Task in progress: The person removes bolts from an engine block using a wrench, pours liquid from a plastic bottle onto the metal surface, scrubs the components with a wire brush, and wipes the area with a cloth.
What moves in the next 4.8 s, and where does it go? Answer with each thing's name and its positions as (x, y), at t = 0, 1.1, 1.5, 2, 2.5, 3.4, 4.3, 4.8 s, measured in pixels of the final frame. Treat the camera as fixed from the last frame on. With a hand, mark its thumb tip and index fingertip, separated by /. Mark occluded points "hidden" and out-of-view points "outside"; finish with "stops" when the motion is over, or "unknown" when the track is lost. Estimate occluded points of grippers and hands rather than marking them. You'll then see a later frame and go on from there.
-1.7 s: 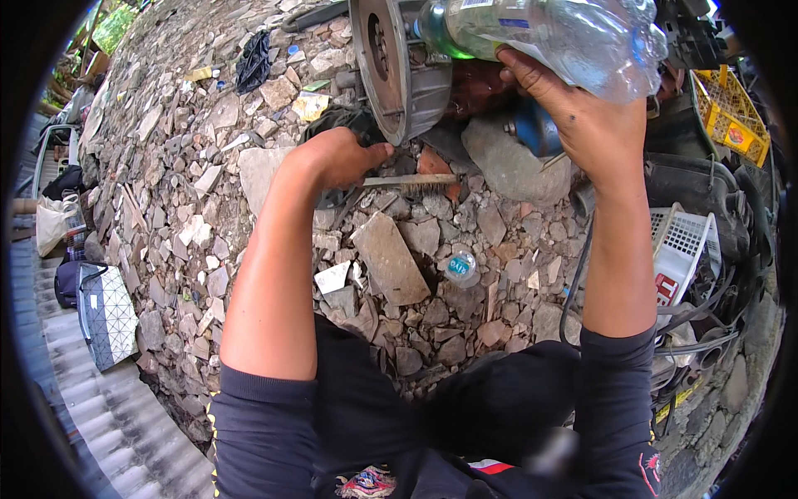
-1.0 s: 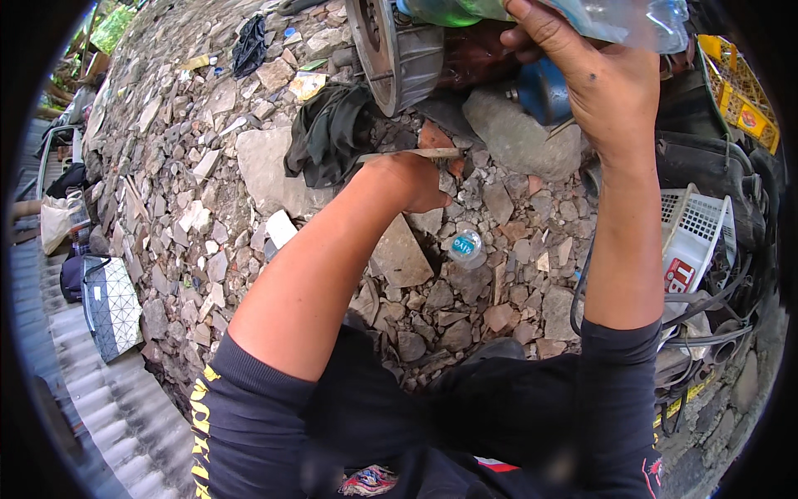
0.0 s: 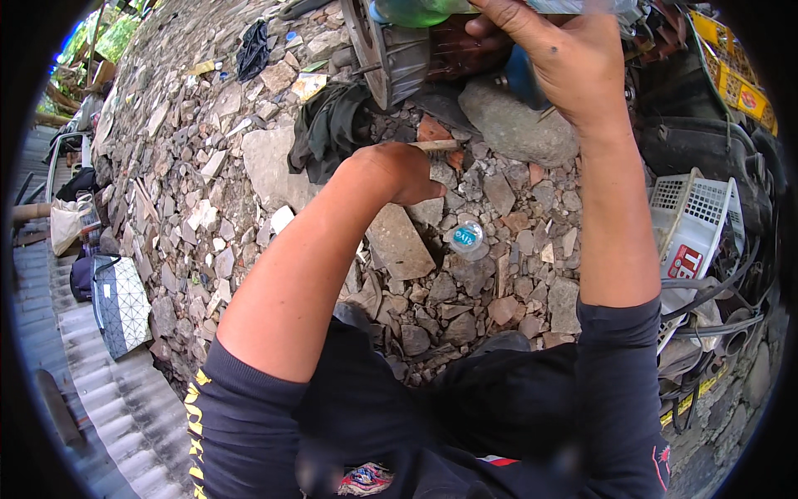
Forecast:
clear plastic bottle with blue cap: (499, 7) (521, 11) (507, 25) (522, 21) (528, 22) (485, 130) (483, 142) (487, 137)
left hand: (444, 193)/(402, 185) (428, 167)/(404, 172) (408, 173)/(386, 173) (406, 179)/(383, 179) (417, 174)/(391, 179) (442, 75)/(449, 100) (368, 154)/(371, 144) (368, 149)/(367, 151)
right hand: outside outside (486, 42)/(491, 9) (491, 26)/outside (501, 19)/outside (507, 76)/(492, 66) (442, 92)/(440, 99) (446, 92)/(445, 94)

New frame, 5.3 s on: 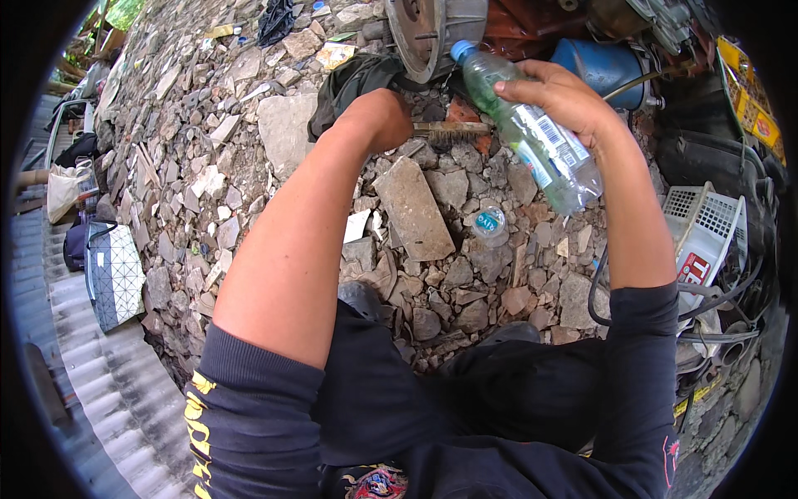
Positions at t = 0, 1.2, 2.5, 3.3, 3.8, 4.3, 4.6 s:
clear plastic bottle with blue cap: (532, 130) (541, 86) (546, 83) (561, 102) (542, 111) (527, 120) (538, 105)
right hand: (498, 91)/(506, 81) (517, 26)/(520, 31) (547, 31)/(541, 39) (545, 47)/(542, 61) (521, 61)/(525, 70) (507, 75)/(516, 88) (525, 58)/(529, 71)

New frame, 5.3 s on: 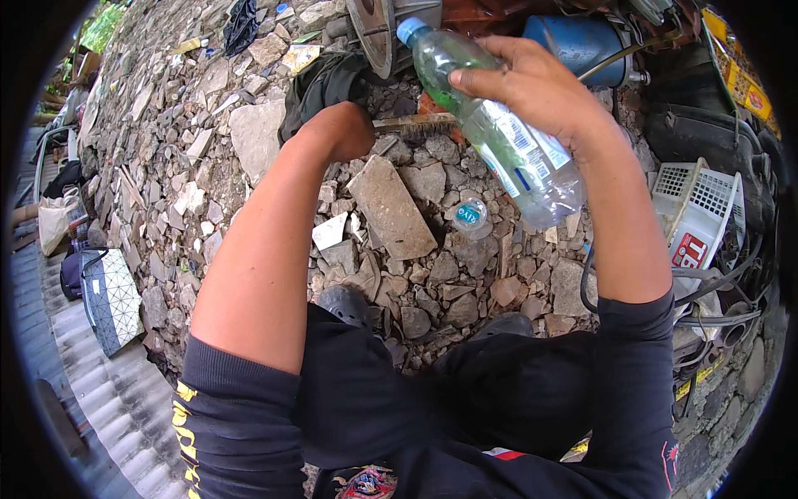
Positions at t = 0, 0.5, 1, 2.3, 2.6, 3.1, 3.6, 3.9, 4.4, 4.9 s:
clear plastic bottle with blue cap: (501, 127) (506, 123) (475, 151) (575, 165) (608, 150) (607, 136) stops
thin metal-handled brush: hidden hidden hidden hidden hidden (372, 162) (372, 162) (372, 162) (365, 132) (460, 96)
left hand: (359, 140)/(359, 145) (354, 147)/(353, 153) (353, 152)/(348, 157) (338, 143)/(339, 141) (337, 143)/(338, 139) (318, 139)/(319, 133) (328, 157)/(330, 153) (348, 180)/(343, 177) (346, 165)/(341, 161) (405, 122)/(400, 110)
right hand: (462, 81)/(477, 59) (464, 77)/(485, 50) (442, 122)/(458, 83) (549, 170)/(582, 142) (595, 150)/(628, 144) (597, 139)/(616, 137) (599, 164)/(616, 154) (609, 181)/(619, 166) (608, 171)/(603, 163) (446, 100)/(434, 94)

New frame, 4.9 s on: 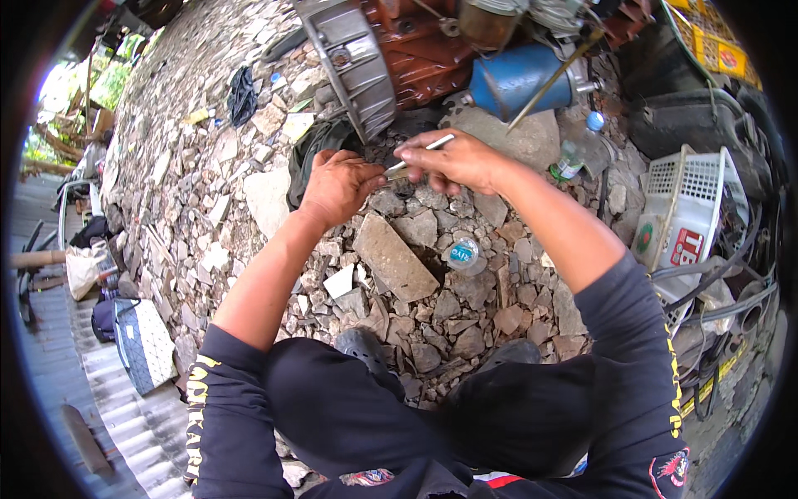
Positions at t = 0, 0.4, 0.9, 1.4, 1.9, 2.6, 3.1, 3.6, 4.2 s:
thin metal-handled brush: (419, 155) (437, 112) (433, 123) (432, 126) (424, 119) (422, 109) (426, 112) (430, 115) (435, 113)
left hand: (382, 183)/(378, 172) (320, 191)/(309, 175) (317, 182)/(312, 178) (302, 210)/(299, 204) (304, 209)/(300, 201) (295, 210)/(293, 205) stops
right hand: (405, 162)/(400, 155) (431, 110)/(427, 109) (426, 115)/(426, 112) (425, 116)/(423, 113) (415, 124)/(413, 110) (424, 132)/(424, 122) (423, 128)/(425, 122) (426, 124)/(430, 112) (428, 106)/(424, 96)

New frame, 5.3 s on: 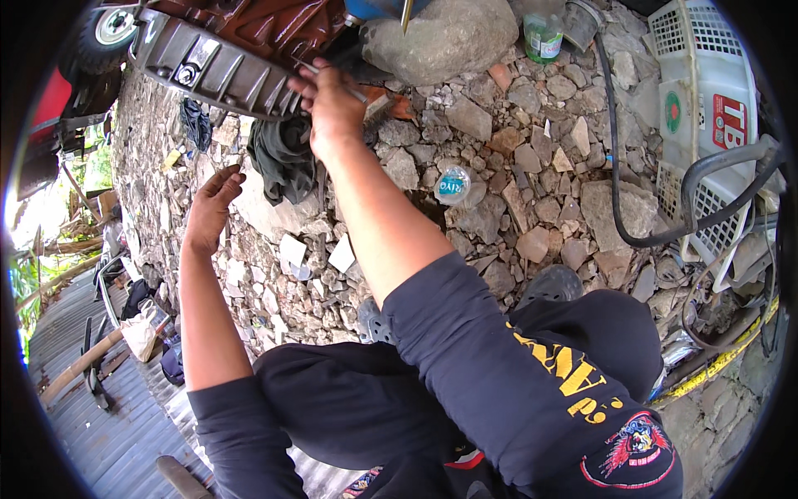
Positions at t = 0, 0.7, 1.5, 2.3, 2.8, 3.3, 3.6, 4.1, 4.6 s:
thin metal-handled brush: (334, 82) (331, 78) (334, 75) (341, 65) (338, 64) (350, 50) (355, 58) (381, 54) (373, 50)
left hand: (239, 177)/(239, 170) (281, 188)/(274, 176) (298, 182)/(292, 171) (306, 187)/(300, 173) stops
right hand: (330, 59)/(321, 61) (325, 55)/(316, 55) (316, 64)/(309, 62) (327, 53)/(322, 42) (327, 53)/(319, 41) (351, 41)/(344, 34) (340, 41)/(335, 36) (364, 31)/(361, 28) (361, 32)/(360, 23)

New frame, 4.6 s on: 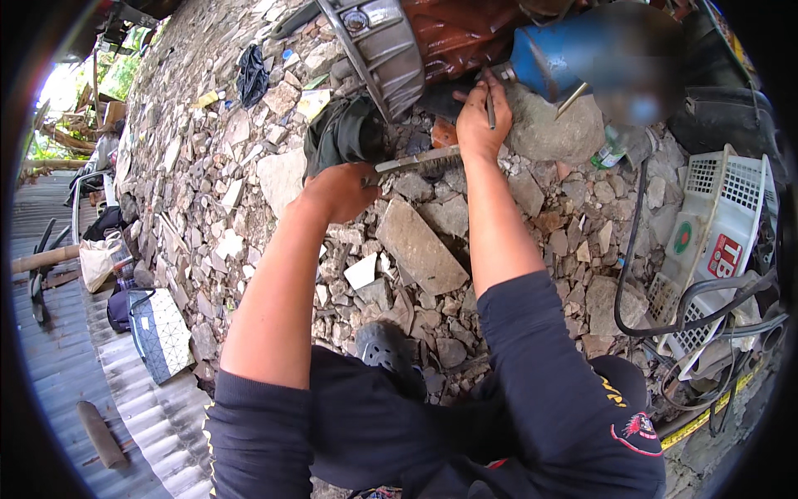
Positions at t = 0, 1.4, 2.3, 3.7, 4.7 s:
thin metal-handled brush: (489, 100) (451, 118) (469, 129) (455, 120) (475, 127)
right hand: (490, 80)/(488, 70) (449, 95)/(442, 82) (450, 103)/(441, 93) (444, 105)/(439, 93) (458, 102)/(449, 91)

